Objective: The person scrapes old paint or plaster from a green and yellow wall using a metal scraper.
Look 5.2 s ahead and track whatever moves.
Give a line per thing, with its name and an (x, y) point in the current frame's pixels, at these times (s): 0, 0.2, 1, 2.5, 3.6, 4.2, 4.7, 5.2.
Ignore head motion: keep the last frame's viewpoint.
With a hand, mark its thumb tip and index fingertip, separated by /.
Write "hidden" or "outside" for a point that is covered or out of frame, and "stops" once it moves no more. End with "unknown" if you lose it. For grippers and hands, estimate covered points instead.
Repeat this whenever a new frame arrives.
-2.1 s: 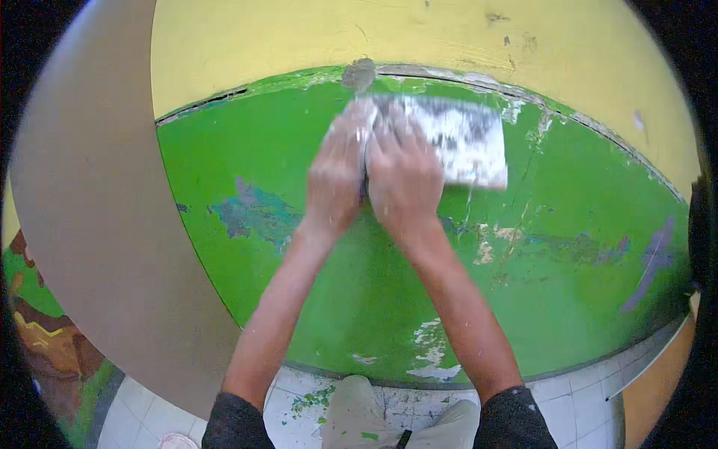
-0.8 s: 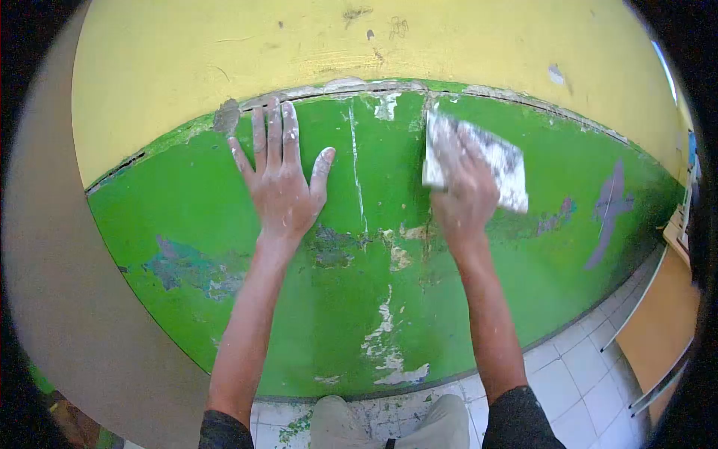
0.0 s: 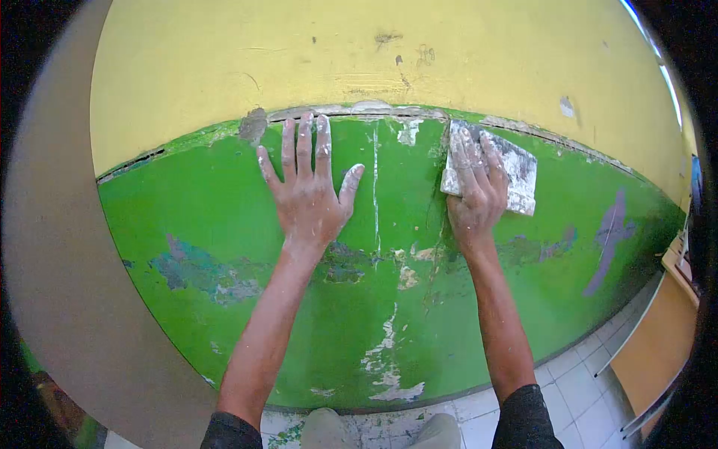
wide plaster-stained metal scraper: (490, 167) (485, 165) (476, 163) (477, 155) (525, 178) (522, 213) (511, 274) (538, 173)
right hand: (465, 179)/(455, 143) (463, 178)/(449, 139) (452, 169)/(448, 127) (467, 167)/(449, 120) (505, 192)/(501, 152) (504, 225)/(499, 187) (505, 273)/(510, 256) (510, 172)/(506, 148)

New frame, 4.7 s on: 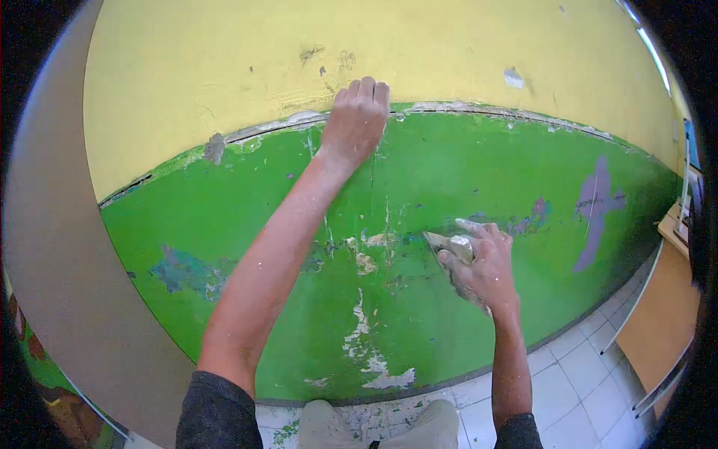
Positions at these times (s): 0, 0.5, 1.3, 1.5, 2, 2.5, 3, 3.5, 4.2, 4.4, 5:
wide plaster-stained metal scraper: (458, 251) (463, 148) (426, 146) (425, 152) (425, 143) (436, 142) (486, 160) (475, 205) (475, 191) (461, 149) (385, 141)
left hand: (381, 103)/(379, 97) (329, 90)/(307, 82) (331, 131)/(327, 101) (328, 134)/(328, 110) (328, 135)/(331, 112) (327, 133)/(331, 107) (336, 133)/(333, 107) (396, 111)/(396, 104) (388, 140)/(373, 110) (359, 169)/(357, 123) (273, 181)/(247, 140)
right hand: (452, 251)/(455, 234) (435, 152)/(424, 130) (404, 151)/(393, 130) (399, 159)/(391, 136) (403, 146)/(392, 121) (416, 142)/(402, 115) (483, 166)/(479, 137) (478, 215)/(474, 188) (477, 202)/(472, 173) (444, 157)/(430, 125) (360, 149)/(336, 127)

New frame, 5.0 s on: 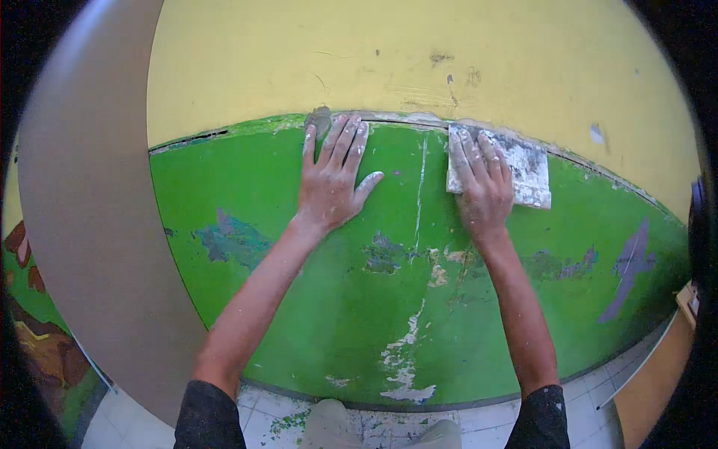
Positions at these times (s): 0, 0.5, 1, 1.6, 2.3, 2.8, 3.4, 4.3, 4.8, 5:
wide plaster-stained metal scraper: (498, 166) (493, 163) (506, 154) (512, 157) (507, 150) (462, 153) (404, 163) (409, 152) (412, 154) (418, 147)
left hand: (377, 174)/(365, 125) (392, 166)/(374, 119) (394, 167)/(373, 120) (412, 144)/(408, 112) (418, 167)/(422, 159) (321, 161)/(310, 123) (290, 172)/(260, 139) (331, 176)/(309, 130) (357, 163)/(362, 130) (373, 171)/(365, 127)
right hand: (472, 167)/(456, 139) (463, 162)/(450, 136) (497, 153)/(478, 117) (494, 162)/(472, 141) (483, 158)/(463, 129) (432, 159)/(413, 132) (379, 166)/(352, 140) (379, 155)/(364, 125) (412, 180)/(398, 141) (428, 165)/(413, 133)

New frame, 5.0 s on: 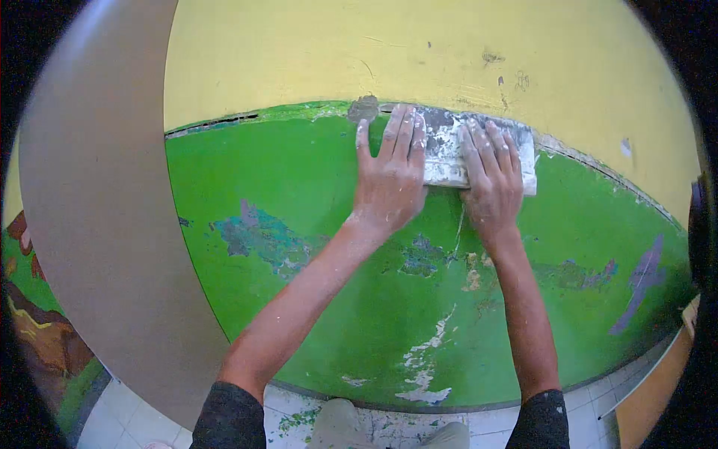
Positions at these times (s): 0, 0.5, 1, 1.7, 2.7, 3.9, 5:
wide plaster-stained metal scraper: (468, 149) (466, 157) (468, 163) (474, 166) (485, 154) (484, 151) (477, 146)
left hand: (419, 170)/(415, 123) (432, 164)/(436, 136) (429, 171)/(443, 143) (439, 170)/(449, 143) (446, 152)/(453, 136) (446, 150)/(462, 128) (440, 147)/(454, 127)
right hand: (475, 168)/(464, 134) (464, 169)/(464, 156) (462, 170)/(463, 163) (474, 176)/(472, 161) (484, 165)/(478, 145) (481, 163)/(482, 150) (472, 162)/(473, 145)

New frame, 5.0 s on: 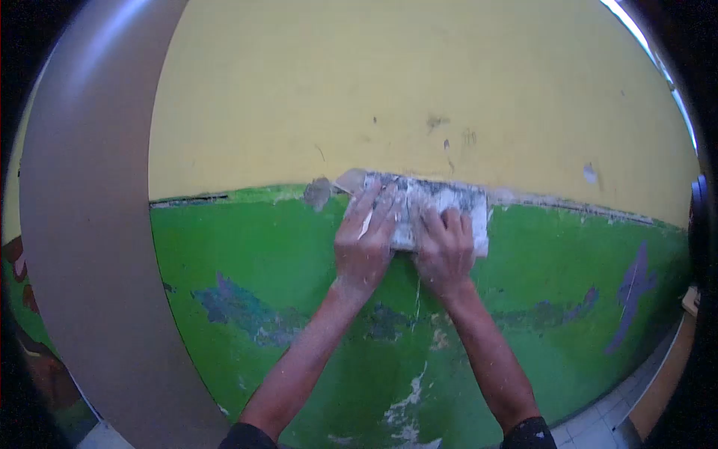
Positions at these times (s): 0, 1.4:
wide plaster-stained metal scraper: (424, 216) (425, 238)
left hand: (388, 223)/(400, 201) (391, 244)/(397, 221)
right hand: (421, 231)/(421, 215) (424, 252)/(423, 234)

